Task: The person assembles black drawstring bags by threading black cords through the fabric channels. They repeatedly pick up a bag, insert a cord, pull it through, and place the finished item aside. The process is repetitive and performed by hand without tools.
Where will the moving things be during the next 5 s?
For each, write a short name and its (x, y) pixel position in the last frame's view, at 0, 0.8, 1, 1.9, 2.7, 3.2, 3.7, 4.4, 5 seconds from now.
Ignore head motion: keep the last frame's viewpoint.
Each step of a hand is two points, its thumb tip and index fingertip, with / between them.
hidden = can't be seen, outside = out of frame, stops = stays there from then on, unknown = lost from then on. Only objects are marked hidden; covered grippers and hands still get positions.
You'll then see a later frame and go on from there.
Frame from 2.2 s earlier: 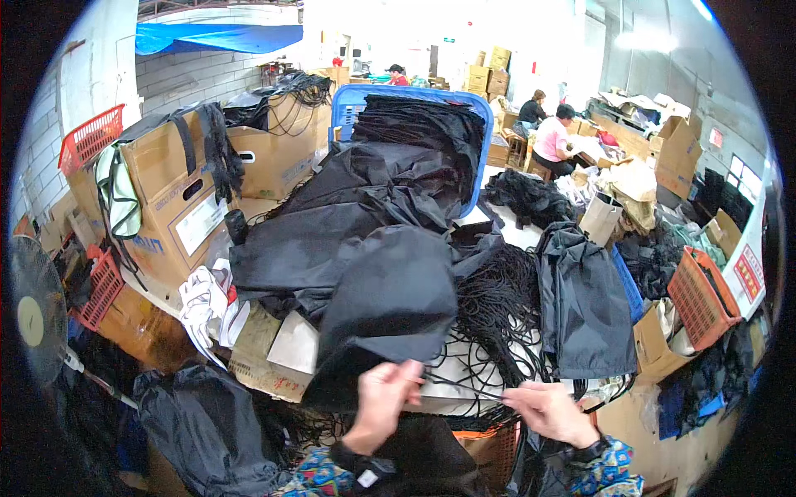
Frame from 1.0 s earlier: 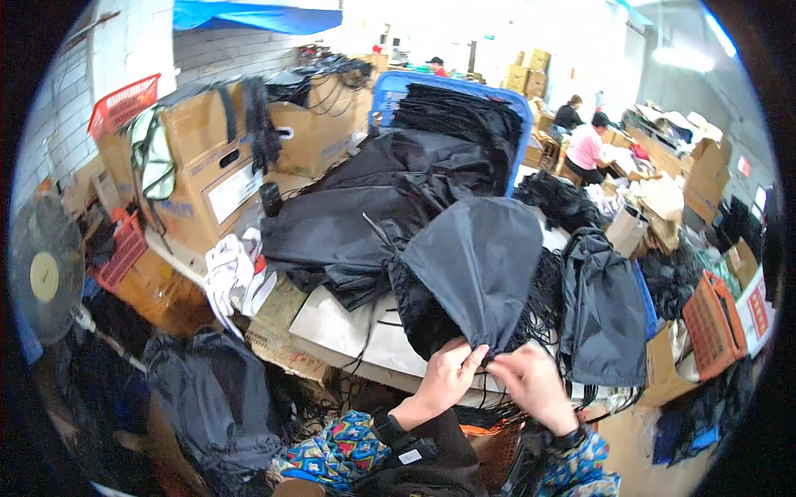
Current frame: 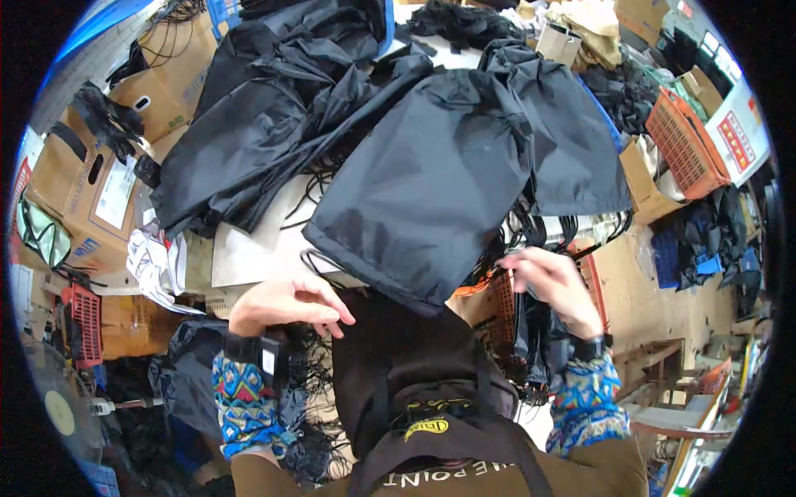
black drawstring bag: (420, 193) (404, 173) (405, 169) (414, 175) (405, 188) (426, 168) (459, 167) (339, 159) (401, 186)
metal threading wire: (511, 271) (416, 191) (423, 201) (532, 348) (471, 288) hidden hidden hidden (440, 194)
black cord: (318, 263) (405, 189) (412, 195) hidden hidden hidden hidden (613, 381) (283, 232)
left hand: (338, 310)/(346, 314) (418, 293)/(417, 298) (409, 286)/(409, 290) (427, 284)/(424, 290) (404, 261)/(412, 280) (453, 273)/(443, 287) (389, 271)/(384, 266) (202, 199)/(227, 190) (312, 265)/(338, 243)
right hand: (524, 263)/(512, 260) (415, 194)/(409, 198) (428, 211)/(423, 205) (439, 298)/(441, 287) (489, 300)/(486, 300) (466, 291)/(464, 303) (574, 62)/(552, 71) (719, 237)/(722, 226) (421, 212)/(423, 206)

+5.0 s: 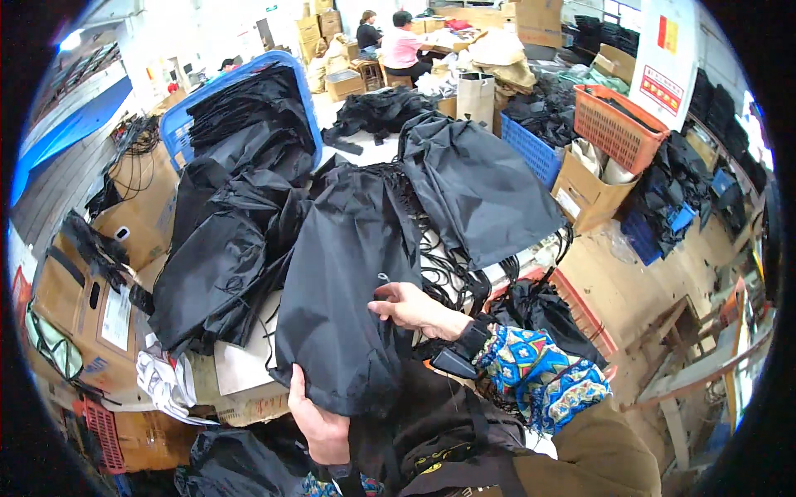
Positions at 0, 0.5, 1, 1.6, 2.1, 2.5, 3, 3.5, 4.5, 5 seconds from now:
black drawstring bag: (346, 288) (433, 339) (451, 297) (497, 224) (454, 196) stops
metal threading wire: (387, 282) hidden hidden hidden (509, 167) (484, 195) (454, 256) (395, 360) (357, 399) (364, 408)
black cord: (270, 342) hidden hidden hidden (474, 291) hidden hidden hidden hidden hidden
black cord: hidden hidden hidden hidden hidden hidden (328, 331) (325, 353) (354, 406) (357, 398)
left hand: (297, 363)/(313, 342) (395, 371)/(387, 350) (401, 398)/(399, 404) (456, 280)/(479, 280) (505, 314)/(504, 307) (504, 388)/(508, 378) (332, 342)/(325, 346) (296, 407)/(313, 400) (344, 402)/(347, 396) (348, 400)/(357, 399)
right hand: (373, 302)/(377, 296) (452, 322)/(447, 323) (473, 312)/(464, 304) (650, 149)/(638, 156) (492, 154)/(490, 164) (481, 179)/(479, 179) (459, 154)/(459, 147) (399, 371)/(386, 381) (367, 403)/(360, 405) (377, 414)/(377, 415)

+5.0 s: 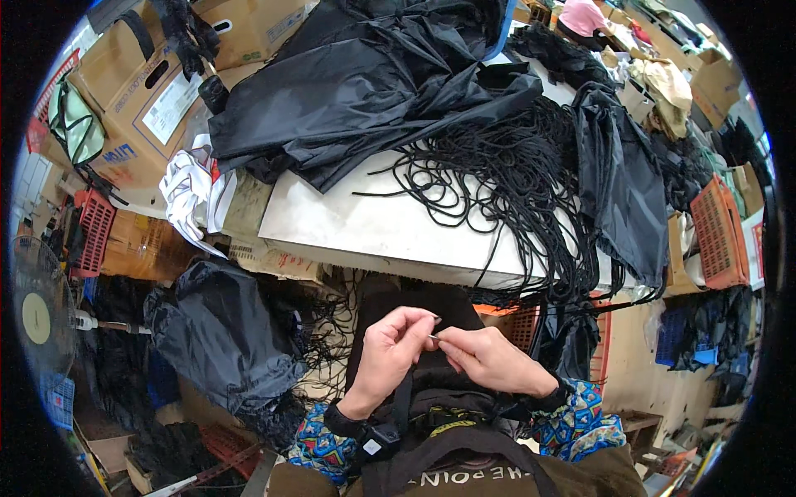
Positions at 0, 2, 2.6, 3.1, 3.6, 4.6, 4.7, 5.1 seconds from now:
black drawstring bag: (313, 106) (489, 214) (473, 189) (468, 189) (479, 194) (455, 161) (454, 161) (492, 171)
metal threading wire: (435, 335) (497, 319) (503, 305) (481, 286) (567, 348) (461, 287) (463, 292) (375, 106)
black cord: (435, 321) (494, 317) (502, 300) (481, 285) (489, 307) (458, 283) (457, 290) hidden
left hand: (428, 320)/(434, 322) (387, 293)/(392, 309) (461, 281)/(450, 299) (465, 295)/(464, 283) (469, 285)/(471, 287) (410, 237)/(424, 250) (377, 218)/(394, 230) (492, 260)/(494, 273)
right hand: (446, 350)/(443, 349) (507, 330)/(499, 318) (488, 325)/(501, 304) (476, 307)/(482, 286) (504, 323)/(506, 315) (480, 314)/(476, 294) (484, 318)/(482, 290) (520, 295)/(518, 291)

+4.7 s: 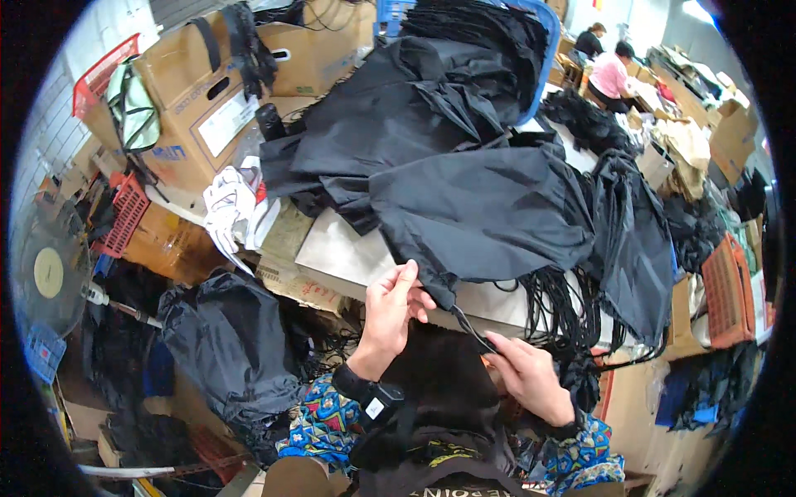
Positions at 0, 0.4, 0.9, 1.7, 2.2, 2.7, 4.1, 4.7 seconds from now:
black drawstring bag: (479, 217) (515, 230) (561, 221) (511, 270) (527, 256) (531, 251) (520, 247) (535, 254)
metal threading wire: (475, 335) (418, 164) (479, 245) (547, 356) (519, 357) (519, 366) (510, 360) (431, 194)
black cord: (470, 333) hidden hidden (549, 349) (524, 361) (523, 360) (510, 358) (423, 220)
left hand: (410, 263)/(422, 275) (503, 310)/(503, 322) (507, 310)/(517, 297) (414, 313)/(430, 296) (498, 350)/(495, 355) (496, 331)/(504, 332) (474, 292)/(473, 308) (521, 334)/(506, 351)
right hand: (490, 360)/(491, 335) (525, 343)/(523, 339) (660, 275)/(657, 240) (542, 364)/(532, 372) (505, 360)/(507, 359) (522, 375)/(523, 365) (522, 386)/(523, 368) (523, 352)/(515, 359)

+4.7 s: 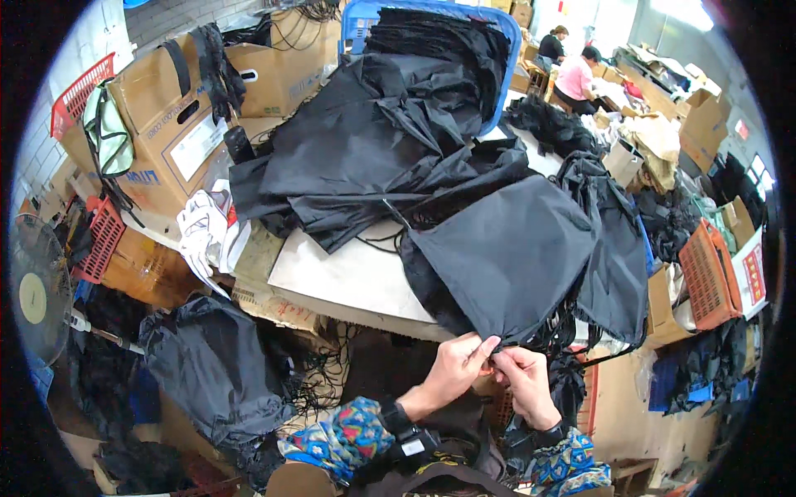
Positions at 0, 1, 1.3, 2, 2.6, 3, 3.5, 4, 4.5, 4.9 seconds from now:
black drawstring bag: (500, 261) (486, 243) (490, 231) (356, 187) (336, 191) (326, 235) stops
metal threading wire: (393, 210) hidden hidden hidden (525, 268) (512, 289) (493, 319) (470, 351) (445, 374) (448, 375)
black cord: (386, 236) hidden (680, 315) (337, 285) (311, 300) (295, 312) hidden hidden hidden hidden
black cord: hidden hidden hidden hidden (491, 320) (485, 328) (490, 343) (436, 354) (429, 366) (431, 366)
left hand: (491, 340)/(479, 357) (400, 284)/(398, 296) (446, 274)/(400, 243) (322, 258)/(332, 260) (293, 248)/(296, 257) (405, 334)/(406, 320) (469, 360)/(479, 353) (424, 352)/(432, 345) (425, 363)/(435, 358) (426, 366)/(436, 354)

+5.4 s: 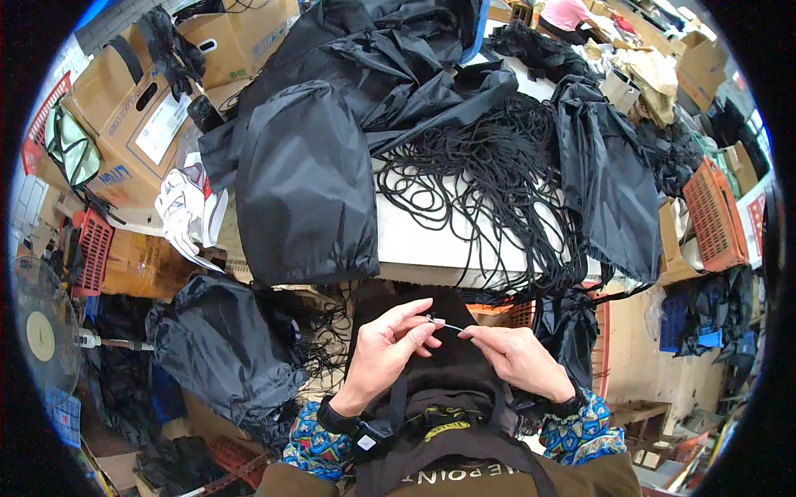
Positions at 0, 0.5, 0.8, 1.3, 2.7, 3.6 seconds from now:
black drawstring bag: (306, 186) (306, 186) (306, 186) (308, 184) (378, 179) (363, 184)
metal threading wire: (455, 328) (456, 329) (466, 382) (452, 273) (428, 295) (526, 349)
black cord: (433, 321) (435, 325) (428, 336) (445, 260) (432, 301) (433, 302)
left hand: (427, 326)/(428, 299) (428, 324)/(434, 311) (401, 293)/(406, 288) (291, 243)/(267, 227) (425, 313)/(418, 307) (406, 288)/(411, 294)
right hand: (478, 344)/(467, 333) (488, 346)/(473, 330) (491, 386)/(481, 379) (467, 298)/(460, 290) (417, 321)/(436, 284) (454, 323)/(459, 321)

